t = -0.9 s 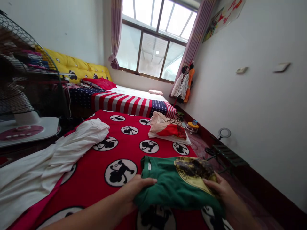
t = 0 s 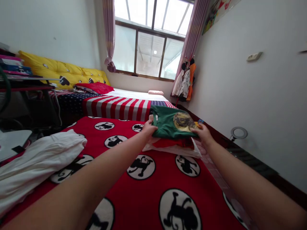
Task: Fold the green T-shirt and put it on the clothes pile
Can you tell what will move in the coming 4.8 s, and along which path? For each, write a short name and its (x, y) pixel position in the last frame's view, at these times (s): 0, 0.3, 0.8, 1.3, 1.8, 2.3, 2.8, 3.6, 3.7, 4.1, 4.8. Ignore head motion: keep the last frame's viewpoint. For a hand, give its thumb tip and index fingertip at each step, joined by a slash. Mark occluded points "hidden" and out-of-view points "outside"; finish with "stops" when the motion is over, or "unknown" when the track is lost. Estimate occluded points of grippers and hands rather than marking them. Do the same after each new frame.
green T-shirt with gold print: (173, 123) (171, 132) stops
white garment: (41, 160) (41, 160) (41, 160) (41, 160) (41, 160) (41, 160) (41, 160) (41, 160) (41, 160) (41, 160) outside
left hand: (160, 127)/(158, 120) (154, 135)/(151, 128) (139, 169)/(145, 163) outside/(126, 221) outside/(123, 225) outside/(123, 228) outside/(121, 229) outside outside (46, 200)/(62, 176) outside
right hand: (191, 129)/(194, 123) (188, 143)/(189, 137) (157, 191)/(157, 175) (141, 218)/(146, 192) (142, 215)/(146, 192) (144, 215)/(148, 192) (147, 216)/(150, 192) (149, 218)/(151, 194) (149, 218)/(151, 195) (149, 218)/(150, 198) (150, 217)/(150, 199)

